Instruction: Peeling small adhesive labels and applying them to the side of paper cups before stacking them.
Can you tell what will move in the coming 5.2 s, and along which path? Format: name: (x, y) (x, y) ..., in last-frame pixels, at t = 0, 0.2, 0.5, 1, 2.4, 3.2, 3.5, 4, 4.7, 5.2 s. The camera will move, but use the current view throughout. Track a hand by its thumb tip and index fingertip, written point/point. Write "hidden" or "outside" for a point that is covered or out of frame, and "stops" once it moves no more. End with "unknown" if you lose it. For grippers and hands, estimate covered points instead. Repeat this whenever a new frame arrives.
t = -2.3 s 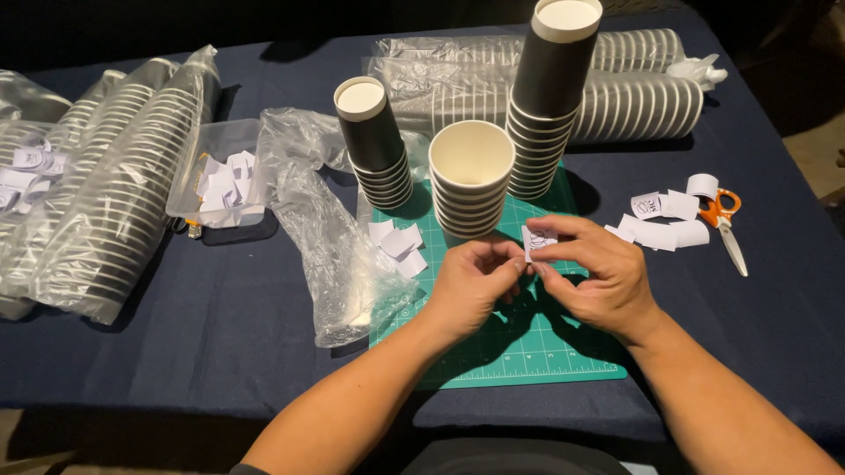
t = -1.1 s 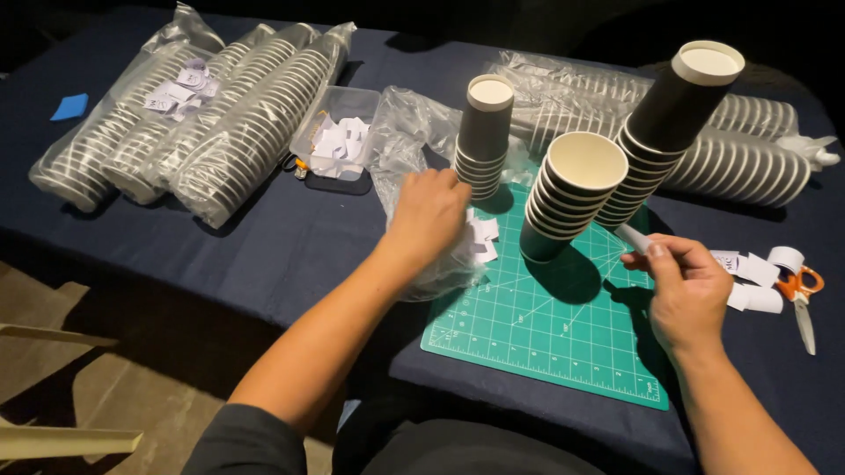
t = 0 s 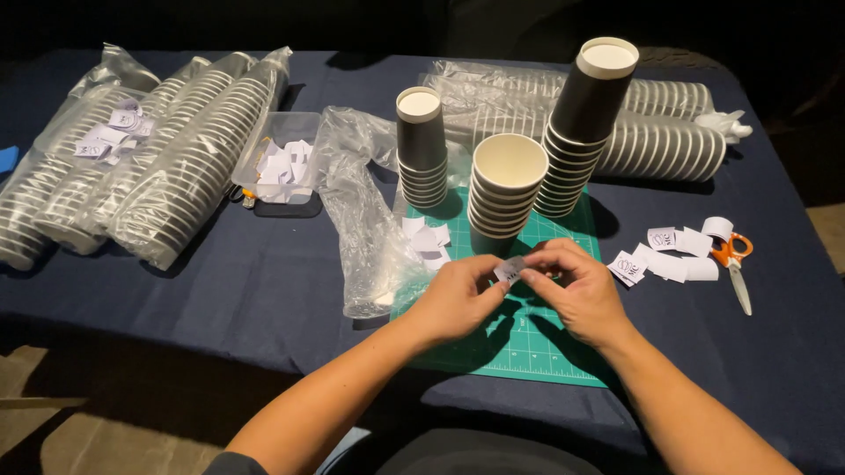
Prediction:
stack of black paper cups: (504, 193) (504, 193) (504, 193) (559, 183) (534, 179) (550, 186) (559, 195) (556, 194) (584, 203) (626, 224)
single black paper cup: (492, 243) (492, 243) (492, 243) (537, 249) (528, 234) (537, 243) (544, 252) (543, 248) (562, 265) (576, 277)
white printed label: (510, 270) (513, 272) (576, 223) (613, 175) (552, 245) (554, 245) (556, 254) (556, 249) (565, 265) (575, 281)
left hand: (506, 283)/(511, 275) (512, 284)/(514, 271) (504, 253)/(455, 213) (559, 235)/(534, 174) (539, 216)/(535, 222) (538, 220)/(543, 224) (545, 227)/(550, 227) (534, 217)/(551, 223) (557, 235)/(570, 233) (591, 296)/(583, 265)
right hand: (524, 273)/(525, 263) (529, 272)/(528, 268) (588, 234)/(590, 224) (556, 264)/(617, 196) (556, 240)/(562, 245) (558, 241)/(571, 245) (561, 232)/(591, 218) (524, 262)/(550, 221) (577, 229)/(583, 194) (612, 226)/(621, 200)

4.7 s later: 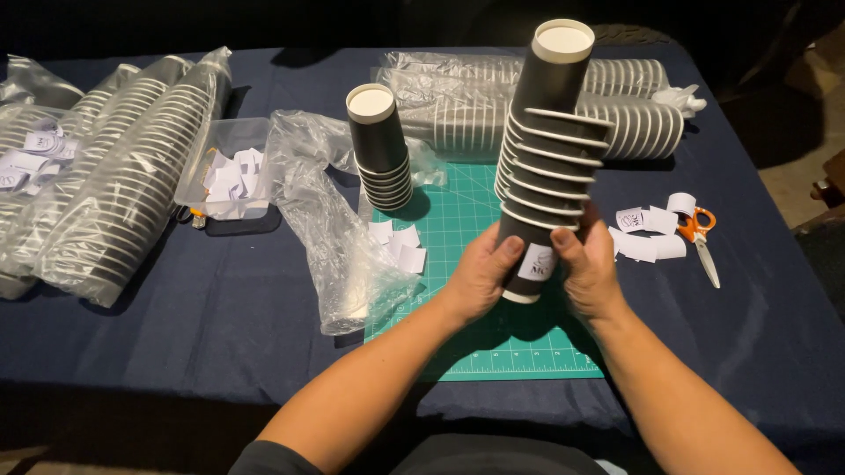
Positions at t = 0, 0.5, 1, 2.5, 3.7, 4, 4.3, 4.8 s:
stack of black paper cups: (549, 198) (592, 216) (644, 192) (531, 289) (475, 198) (459, 166) (447, 138) (454, 131)
single black paper cup: (533, 261) (549, 271) (545, 272) (480, 202) hidden hidden hidden hidden
white printed label: (536, 263) (547, 276) (544, 280) (490, 223) (490, 187) hidden hidden hidden
left hand: (525, 233)/(538, 229) (565, 292)/(554, 259) (561, 289)/(552, 271) (484, 227)/(479, 181) (437, 181)/(448, 196) (438, 182)/(436, 191) (391, 138)/(334, 116) (386, 129)/(341, 122)
right hand: (545, 225)/(548, 187) (580, 217)/(586, 188) (657, 174)/(643, 165) (518, 304)/(505, 254) (485, 233)/(503, 178) (455, 172)/(476, 115) (443, 135)/(446, 80) (461, 209)/(469, 171)

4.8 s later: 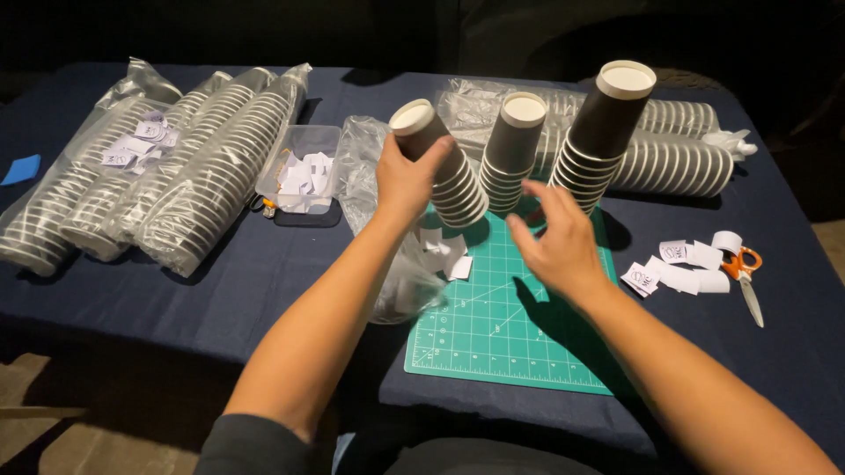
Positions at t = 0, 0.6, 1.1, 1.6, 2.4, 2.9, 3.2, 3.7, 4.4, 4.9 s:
stack of black paper cups: (440, 165) (534, 230) (539, 228) (541, 228) (542, 228) (542, 228) (544, 230) (546, 230) (540, 233) (532, 231)
bunch of white backing scraps: (446, 253) (446, 253) (446, 253) (459, 245) (437, 218) (422, 200) (313, 169) (314, 177) stops
left hand: (454, 142)/(411, 133) (563, 252)/(531, 193) (458, 243)/(421, 213) (480, 252)/(444, 235) (466, 247)/(461, 256) (431, 192)/(430, 202) (296, 126)/(301, 136) (308, 125)/(297, 126) (434, 241)/(441, 242) (317, 152)/(316, 161)
right hand: (513, 220)/(524, 185) (512, 283)/(545, 235) (524, 285)/(557, 231) (525, 286)/(555, 232) (526, 285)/(555, 237) (524, 284)/(552, 236) (525, 286)/(554, 240) (527, 287)/(555, 244) (529, 291)/(554, 235) (638, 283)/(638, 263)

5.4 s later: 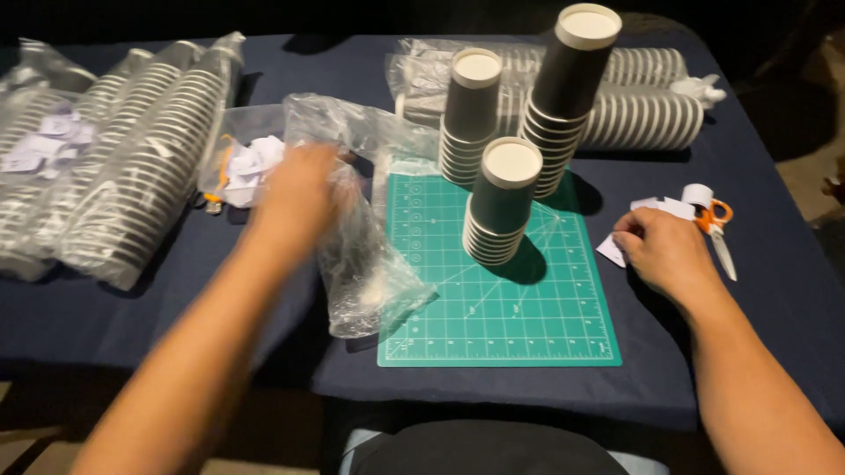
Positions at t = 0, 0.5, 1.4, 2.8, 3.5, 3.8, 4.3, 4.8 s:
stack of black paper cups: (500, 202) (500, 202) (437, 163) (434, 154) stops
white printed label: (613, 248) (597, 221) (524, 210) stops
left hand: (348, 182)/(336, 151) (441, 261)/(423, 204) (457, 182)/(406, 148) (514, 228)/(516, 221) stops
right hand: (620, 237)/(618, 237) (606, 218)/(607, 201) (532, 203)/(530, 186) (519, 229)/(516, 219) stops

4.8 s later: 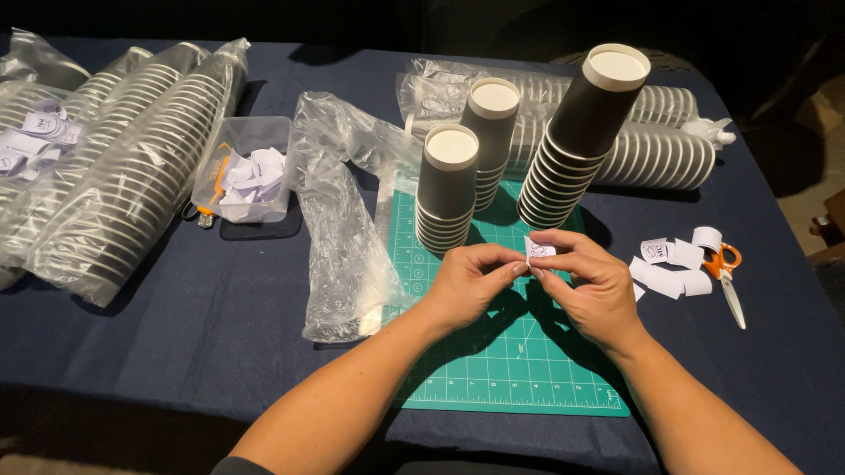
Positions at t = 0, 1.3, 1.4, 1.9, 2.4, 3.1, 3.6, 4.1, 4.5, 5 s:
stack of black paper cups: (446, 189) (446, 189) (446, 189) (446, 189) (446, 189) (459, 202) (470, 157) (526, 189) (518, 207) (520, 207)
single black paper cup: hidden hidden hidden hidden hidden hidden (413, 184) (517, 246) (514, 256) (515, 257)
white printed label: (539, 249) (526, 257) (525, 261) (575, 225) (546, 236) (544, 252) (609, 213) (569, 242) (534, 261) (535, 258)
white label backing paper: hidden (520, 261) (518, 263) (476, 232) hidden hidden hidden hidden hidden hidden
left hand: (524, 266)/(531, 260) (520, 268)/(521, 262) (520, 270)/(522, 265) (449, 244)/(453, 244) (253, 175)/(248, 178) (464, 177)/(481, 161) (436, 236)/(412, 162) (518, 222)/(518, 226) (519, 238)/(520, 240) (517, 241)/(517, 239)
right hand: (533, 271)/(531, 261) (523, 276)/(523, 262) (520, 273)/(523, 261) (602, 228)/(597, 229) (564, 241)/(557, 247) (555, 248)/(556, 231) (625, 214)/(631, 208) (582, 241)/(596, 220) (545, 257)/(566, 241) (545, 255)/(567, 242)

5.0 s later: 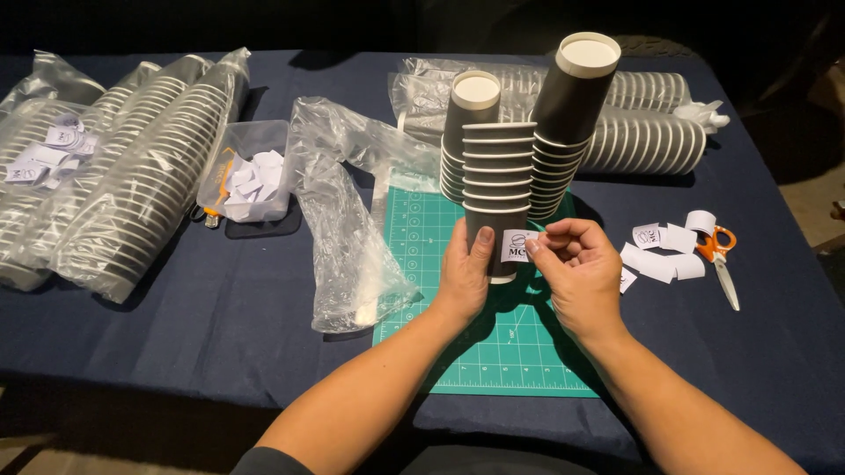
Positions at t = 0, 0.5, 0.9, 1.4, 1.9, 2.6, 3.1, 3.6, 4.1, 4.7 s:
stack of black paper cups: (498, 195) (503, 197) (517, 205) (523, 205) (514, 203) (576, 226) (556, 241) (559, 242) (558, 251) (592, 312)
single black paper cup: (498, 244) (500, 247) (512, 258) (514, 257) (509, 256) (541, 272) (522, 282) (519, 286) (516, 296) (457, 214)
white printed label: (519, 245) (519, 247) (519, 258) (519, 269) (516, 255) (556, 279) (523, 292) (524, 295) (529, 307) (471, 208)
left hand: (497, 228)/(501, 227) (494, 232)/(501, 229) (493, 229)/(517, 229) (511, 241)/(515, 235) (485, 224)/(521, 231) (558, 297)/(546, 275) (550, 303)/(537, 249) (549, 308)/(542, 255) (542, 312)/(539, 284) (453, 196)/(466, 198)
right hand: (528, 241)/(549, 228) (524, 243)/(550, 224) (525, 232)/(540, 204) (510, 249)/(524, 209) (515, 247)/(524, 202) (568, 232)/(565, 199) (537, 263)/(547, 216) (524, 264)/(529, 212) (552, 276)/(532, 224) (568, 329)/(564, 281)

